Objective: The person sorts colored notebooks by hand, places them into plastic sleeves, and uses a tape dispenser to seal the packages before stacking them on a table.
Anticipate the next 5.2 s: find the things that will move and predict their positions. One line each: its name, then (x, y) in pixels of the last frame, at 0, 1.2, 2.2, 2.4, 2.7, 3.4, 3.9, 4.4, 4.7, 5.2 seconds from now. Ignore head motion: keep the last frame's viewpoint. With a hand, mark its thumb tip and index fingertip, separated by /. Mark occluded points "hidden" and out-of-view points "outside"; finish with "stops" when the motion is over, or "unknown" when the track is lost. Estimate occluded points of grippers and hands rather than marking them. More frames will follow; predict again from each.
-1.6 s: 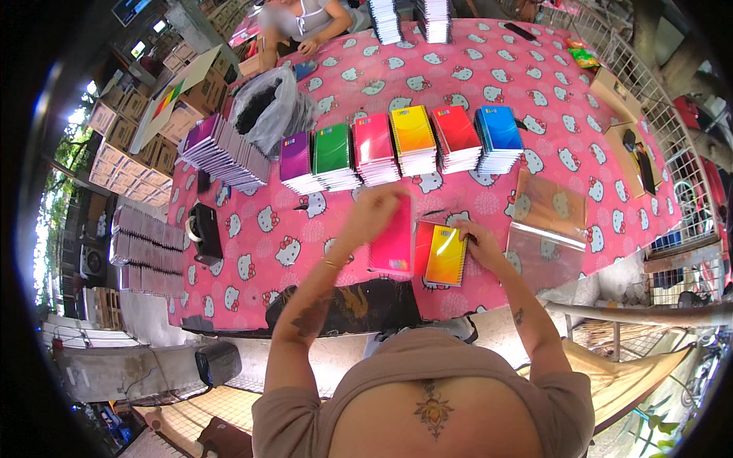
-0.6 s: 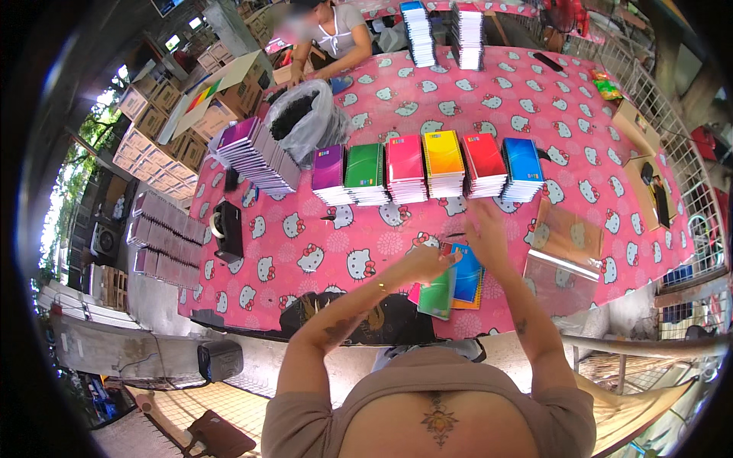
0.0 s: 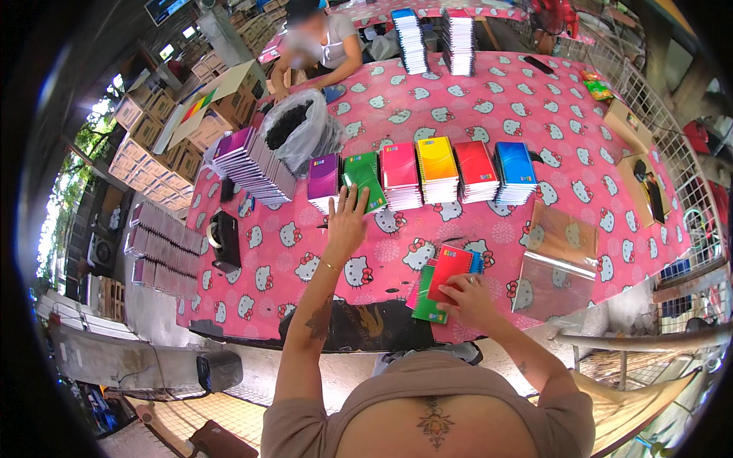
green spiral notebook: (363, 181) (446, 292) hidden hidden hidden hidden hidden hidden hidden hidden
purple spiral notebook: (323, 176) (317, 184) (429, 287) (390, 303) hidden hidden hidden hidden hidden hidden
bundle of assorted notebooks: hidden hidden (429, 291) (386, 309) (330, 302) (342, 311) (343, 316) (247, 281) (277, 278) (288, 279)
clear plastic sheet: hidden hidden hidden (281, 272) (281, 272) (281, 272) (281, 272) (287, 272) (296, 274) (293, 276)
left hand: (362, 216)/(365, 190) (314, 193)/(312, 198) (403, 287)/(403, 266) (374, 324)/(383, 303) (352, 320)/(341, 284) (359, 326)/(346, 290) (360, 337)/(348, 294) (249, 270)/(252, 272) (274, 264)/(284, 275) (280, 262)/(278, 268)
right hand: (447, 295)/(448, 281) (469, 285)/(479, 269) (432, 279)/(437, 267) (400, 283)/(397, 281) (345, 331)/(364, 275) (344, 327)/(360, 289) (348, 323)/(357, 294) (311, 290)/(311, 262) (336, 296)/(332, 264) (304, 271)/(310, 275)

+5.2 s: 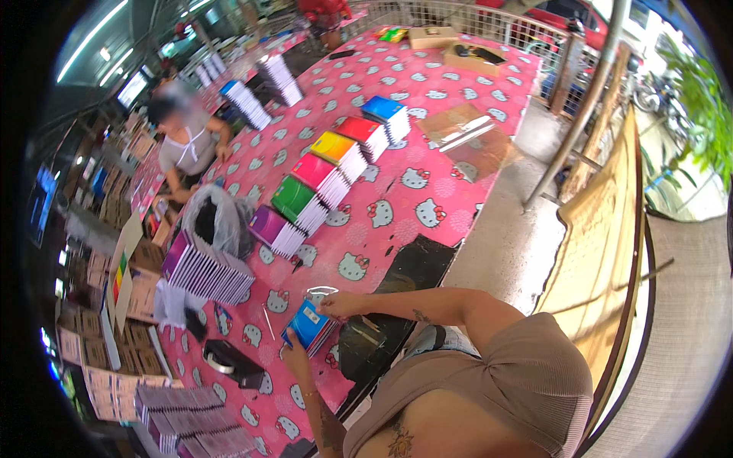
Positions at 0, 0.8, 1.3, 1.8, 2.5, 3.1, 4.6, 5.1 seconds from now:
clear plastic sheet: (312, 321) (314, 338) (315, 335) (308, 328) stops
left hand: (291, 329)/(294, 342) (325, 385)/(322, 380) (331, 384)/(327, 373) (299, 347)/(305, 344) (302, 349)/(303, 345) (286, 349)/(288, 348) (311, 339)/(310, 336) (317, 342)/(307, 331)
right hand: (316, 312)/(323, 315) (363, 339)/(360, 333) (367, 334)/(366, 329) (331, 303)/(331, 305) (337, 305)/(337, 306) (333, 358)/(319, 342) (333, 354)/(309, 339) (327, 297)/(315, 292)

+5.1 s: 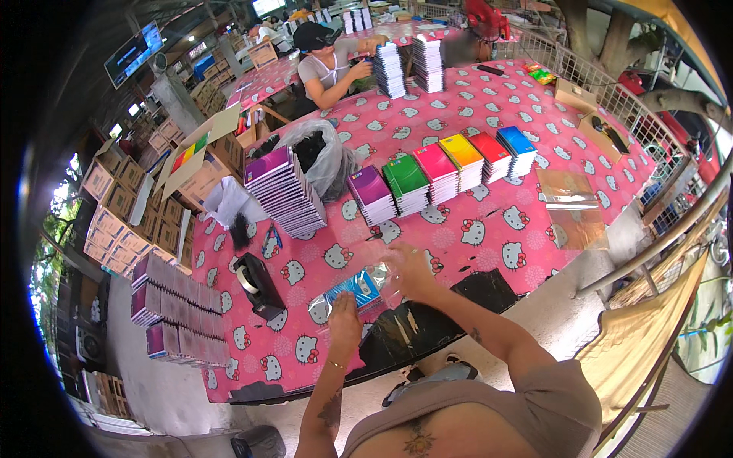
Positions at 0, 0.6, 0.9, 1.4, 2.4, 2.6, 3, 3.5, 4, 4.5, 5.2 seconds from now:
bundle of assorted notebooks: (354, 293) (357, 291) (356, 291) (354, 292) (370, 284) (365, 295) (364, 296) (360, 302) (359, 304) (369, 296) (371, 295)
clear plastic sheet: (357, 290) (348, 294) (348, 294) (346, 294) (366, 277) (360, 288) (358, 291) (352, 296) (353, 296) (363, 287) (365, 287)
left hand: (354, 308)/(351, 293) (284, 298)/(269, 293) (261, 296)/(264, 298) (298, 311)/(298, 312) (352, 306)/(348, 296) (315, 306)/(307, 298) (265, 305)/(266, 305) (321, 303)/(321, 296) (338, 294)/(339, 285) (359, 280)/(358, 272) (358, 286)/(355, 274)
right hand: (390, 274)/(383, 265) (379, 306)/(373, 294) (376, 306)/(371, 296) (374, 307)/(369, 298) (367, 247)/(365, 257) (372, 282)/(362, 268) (359, 310)/(349, 296) (353, 307)/(350, 291) (351, 315)/(343, 297) (389, 306)/(369, 289) (363, 283)/(350, 272)

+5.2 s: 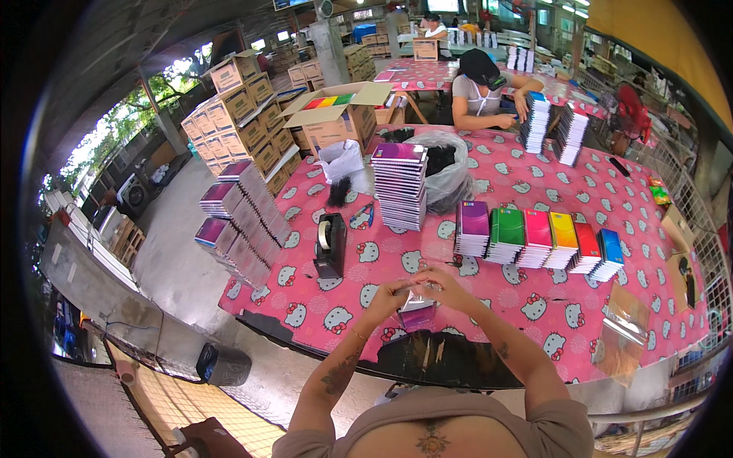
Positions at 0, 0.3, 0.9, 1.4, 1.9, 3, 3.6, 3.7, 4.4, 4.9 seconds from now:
left hand: (412, 296)/(415, 285) (411, 315)/(412, 298) (421, 291)/(416, 279) (323, 262)/(316, 260) (296, 280)/(292, 281) (425, 316)/(420, 281) (395, 290)/(396, 279) (359, 270)/(357, 265) (329, 265)/(324, 268) (404, 303)/(409, 296)
right hand: (418, 296)/(413, 281) (427, 315)/(423, 301) (424, 298)/(424, 279) (425, 296)/(431, 279) (419, 295)/(425, 279) (420, 334)/(410, 335) (442, 303)/(440, 291) (440, 300)/(441, 289) (410, 319)/(415, 307) (413, 320)/(422, 303)

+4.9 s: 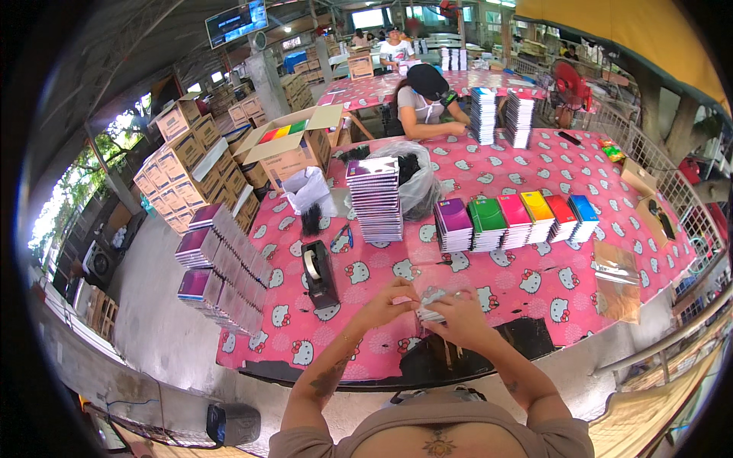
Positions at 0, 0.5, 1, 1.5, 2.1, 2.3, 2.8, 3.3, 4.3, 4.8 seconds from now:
bundle of assorted notebooks: (435, 309) (440, 310) (435, 315) (438, 324) (435, 311) (434, 306) (432, 309) (437, 308) (329, 300) (183, 271)
clear plastic sheet: (434, 302) (437, 305) (428, 308) (427, 319) (426, 307) (425, 303) (428, 308) (433, 307) (332, 299) hidden
left hand: (416, 309)/(419, 302) (433, 307)/(439, 300) (416, 300)/(409, 286) (425, 323)/(428, 303) (420, 305)/(414, 293) (409, 303)/(407, 289) (319, 285)/(319, 285) (389, 295)/(385, 287) (339, 331)/(311, 314) (168, 289)/(160, 280)
right hand: (431, 322)/(434, 304) (444, 340)/(432, 319) (436, 303)/(430, 289) (433, 324)/(429, 310) (426, 307)/(430, 287) (430, 307)/(433, 289) (447, 305)/(449, 292) (442, 306)/(446, 287) (436, 306)/(425, 304) (428, 337)/(427, 331)

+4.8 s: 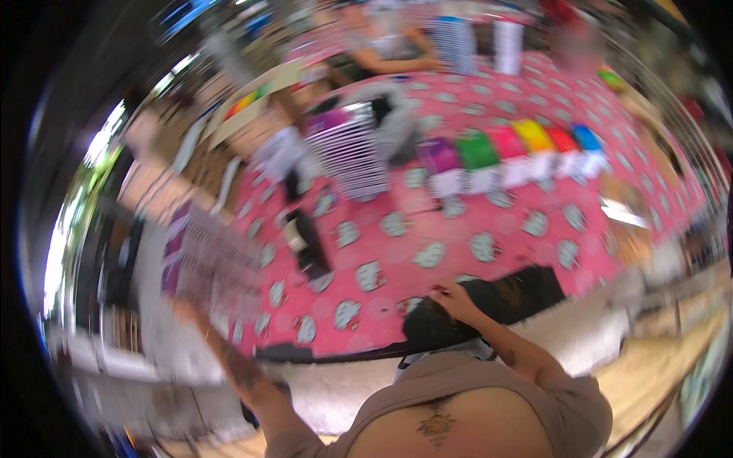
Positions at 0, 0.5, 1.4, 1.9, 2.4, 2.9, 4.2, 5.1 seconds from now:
clear plastic sheet: (624, 220) (629, 216) (588, 221) (459, 284) (431, 307) (415, 298) (387, 267) (419, 252)
left hand: (175, 298)/(164, 294) (359, 228)/(348, 221) (564, 249)/(566, 231) (415, 286)/(417, 278) (394, 319)/(397, 321) (381, 327)/(384, 335) (364, 319)/(349, 315) (564, 200)/(564, 175)
right hand: (431, 294)/(430, 287) (626, 228)/(636, 223) (611, 234)/(607, 226) (510, 271)/(499, 267) (470, 282)/(465, 264) (434, 271)/(434, 250) (436, 309)/(438, 278) (589, 175)/(595, 150)

